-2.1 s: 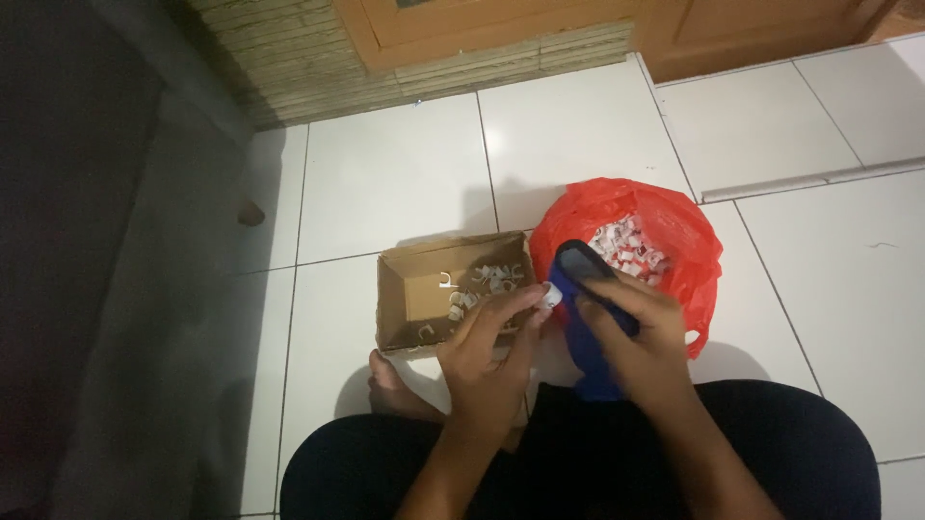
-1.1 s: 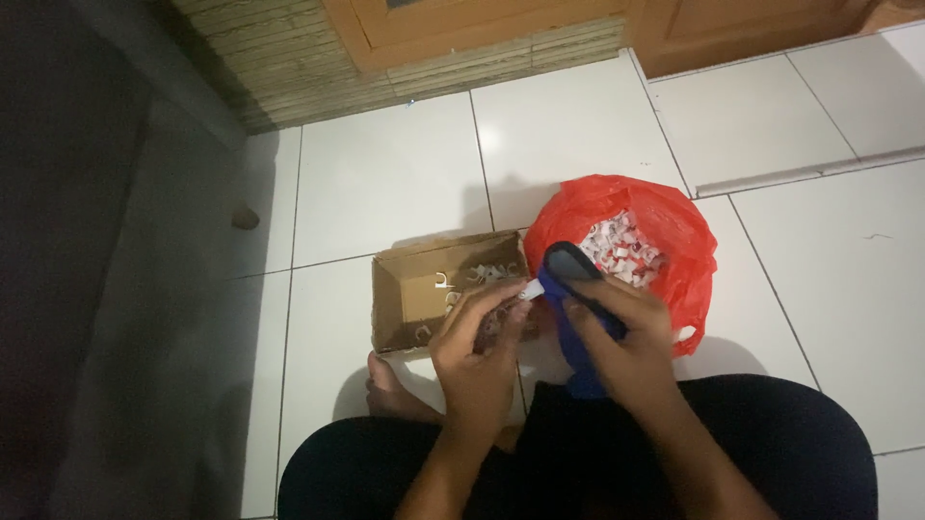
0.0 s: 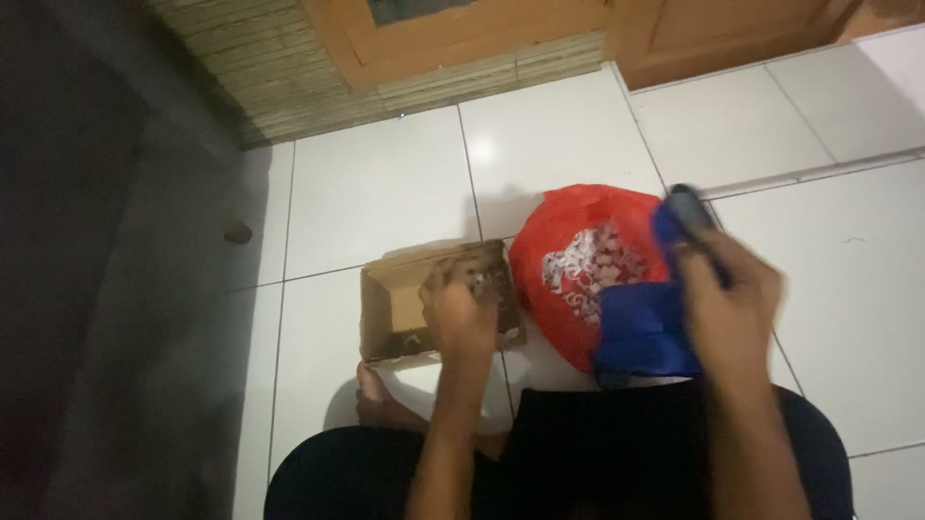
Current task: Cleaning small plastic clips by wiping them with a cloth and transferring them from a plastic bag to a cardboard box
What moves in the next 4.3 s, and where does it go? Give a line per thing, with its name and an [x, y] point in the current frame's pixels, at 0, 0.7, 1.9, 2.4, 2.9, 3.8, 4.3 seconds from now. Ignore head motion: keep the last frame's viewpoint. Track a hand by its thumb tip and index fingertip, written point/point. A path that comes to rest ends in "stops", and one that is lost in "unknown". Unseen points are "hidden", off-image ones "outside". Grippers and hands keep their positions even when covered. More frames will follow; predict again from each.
blue cloth with black trim: [662, 296] [815, 302] [816, 304] [703, 291] [566, 301] [557, 310] [553, 314]
small white plastic clip: hidden hidden hidden [580, 302] [514, 289] [514, 291] [516, 304]
left hand: [489, 283]/[476, 269] [629, 270]/[616, 274] [594, 272]/[604, 266] [573, 306]/[576, 297] [498, 294]/[500, 278] [512, 316]/[501, 293] [510, 317]/[507, 280]
right hand: [685, 255]/[682, 235] [899, 250]/[867, 236] [916, 251]/[895, 249] [712, 268]/[694, 251] [564, 318]/[542, 292] [569, 321]/[553, 305] [546, 341]/[530, 306]

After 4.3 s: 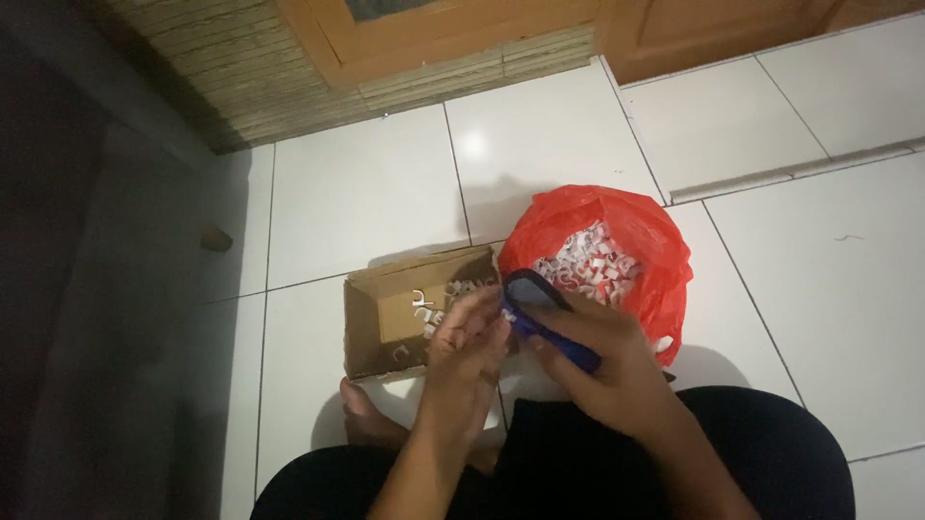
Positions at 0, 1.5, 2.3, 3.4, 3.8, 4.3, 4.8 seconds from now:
left hand: [501, 328]/[498, 289] [510, 320]/[486, 273] [507, 319]/[475, 270] [514, 321]/[482, 279] [504, 318]/[476, 274] [510, 327]/[479, 278] [511, 327]/[481, 284]

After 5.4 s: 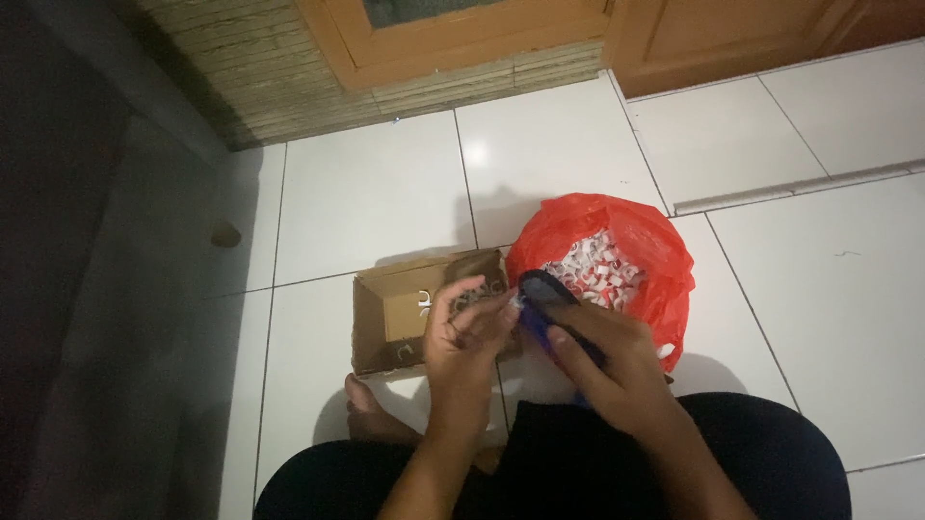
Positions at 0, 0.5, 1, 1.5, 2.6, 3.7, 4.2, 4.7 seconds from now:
left hand: [514, 315]/[484, 281] [511, 316]/[486, 280] [496, 311]/[499, 291] [497, 309]/[498, 283] [509, 319]/[509, 296] stops
right hand: [553, 334]/[542, 333] [565, 335]/[547, 316] [566, 320]/[545, 314] [564, 322]/[546, 322] [558, 339]/[540, 318] [561, 333]/[540, 314] [563, 335]/[546, 321] [547, 349]/[546, 316]

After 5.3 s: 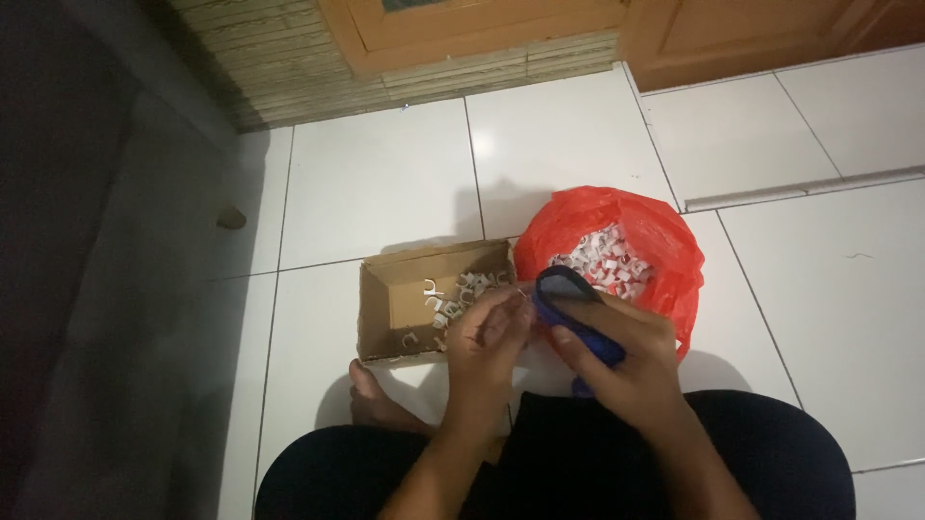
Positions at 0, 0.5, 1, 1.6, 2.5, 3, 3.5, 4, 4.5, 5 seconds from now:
small white plastic clip: [526, 293] [535, 294] [537, 300] [539, 306] [525, 298] [548, 311] [553, 315] [549, 305] [543, 296] [543, 294]
left hand: [523, 319]/[521, 292] [524, 315]/[517, 302] [543, 327]/[531, 287] [545, 332]/[531, 308] [531, 323]/[515, 300] [551, 337]/[547, 288] [552, 342]/[543, 301] [544, 325]/[537, 287] [534, 317]/[535, 294] [534, 315]/[532, 292]
right hand: [559, 340]/[555, 306] [546, 335]/[561, 296] [568, 325]/[568, 300] [576, 333]/[561, 306] [579, 335]/[563, 317] [595, 317]/[573, 300] [598, 313]/[574, 304] [601, 325]/[580, 300] [590, 317]/[576, 293] [590, 306]/[573, 309]

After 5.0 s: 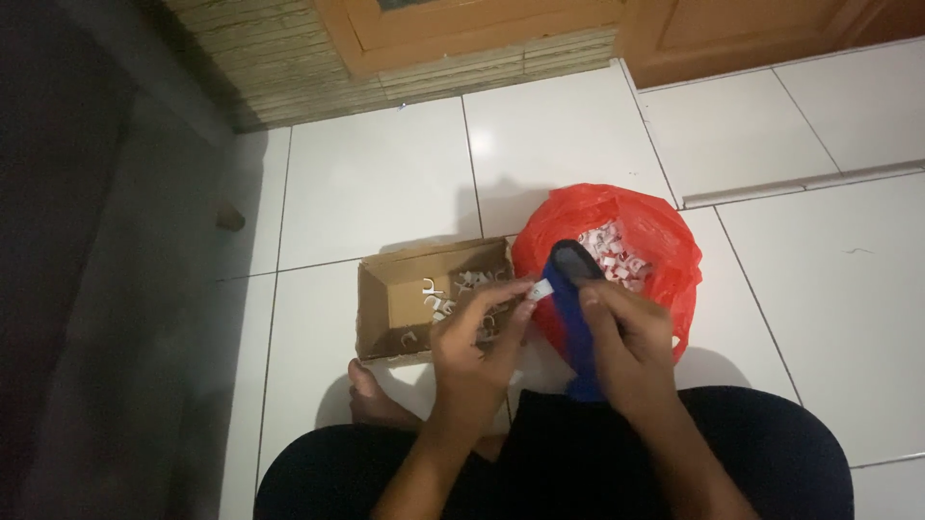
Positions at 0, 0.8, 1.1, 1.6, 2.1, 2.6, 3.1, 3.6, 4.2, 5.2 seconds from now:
blue cloth with black trim: [572, 309] [828, 311] [815, 304] [801, 312] [768, 307] [578, 293] [545, 291] [545, 292] [547, 297] [540, 299]
small white plastic clip: hidden hidden hidden hidden [611, 266] [519, 279] [514, 286] [512, 285] [511, 288] [518, 297]
left hand: [531, 311]/[530, 288] [493, 290]/[493, 271] [581, 315]/[594, 296] [600, 278]/[600, 272] [610, 283]/[609, 253] [521, 287]/[510, 264] [513, 295]/[510, 282] [516, 291]/[519, 274] [506, 299]/[511, 279] [517, 311]/[513, 289]
right hand: [588, 302]/[571, 305] [922, 252]/[892, 290] outside/[874, 252] outside/[898, 238] [840, 234]/[807, 222] [573, 319]/[552, 293] [549, 320]/[533, 305] [541, 318]/[528, 309] [550, 320]/[530, 310] [549, 322]/[527, 305]

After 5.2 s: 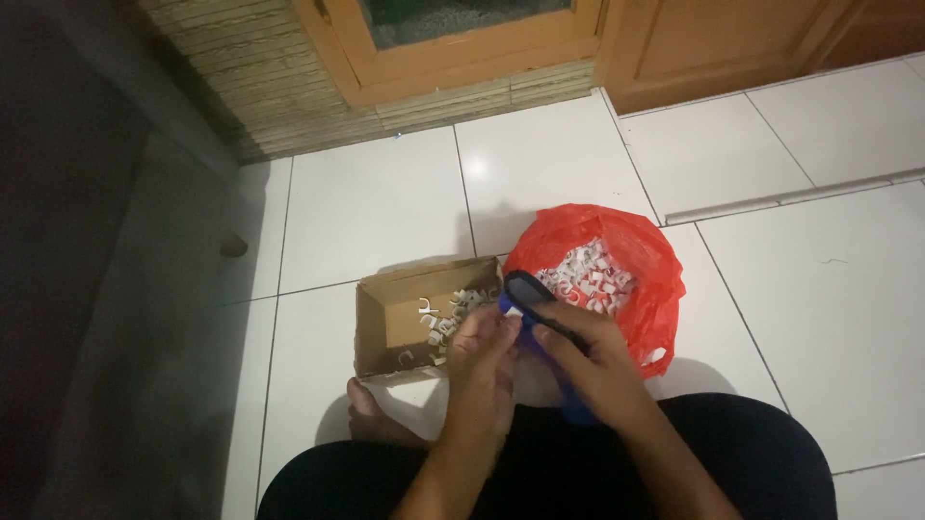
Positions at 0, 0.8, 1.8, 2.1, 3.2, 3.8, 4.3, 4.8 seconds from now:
blue cloth with black trim: [533, 315] [536, 320] [541, 324] [566, 327] [550, 322] [550, 323] [552, 322] [568, 319]
small white plastic clip: [513, 313] [516, 314] [523, 315] [519, 312] [518, 307] [518, 307] [521, 303] [508, 295]
left hand: [512, 327]/[508, 307] [514, 326]/[508, 301] [523, 333]/[510, 313] [531, 327]/[509, 307] [514, 315]/[513, 297] [513, 316]/[514, 296] [516, 315]/[516, 295] [499, 305]/[503, 287]
right hand: [543, 337]/[522, 322] [552, 330]/[530, 321] [556, 329]/[535, 329] [584, 310]/[571, 336] [556, 320]/[539, 316] [558, 321]/[542, 322] [562, 321]/[549, 320] [582, 306]/[565, 329]

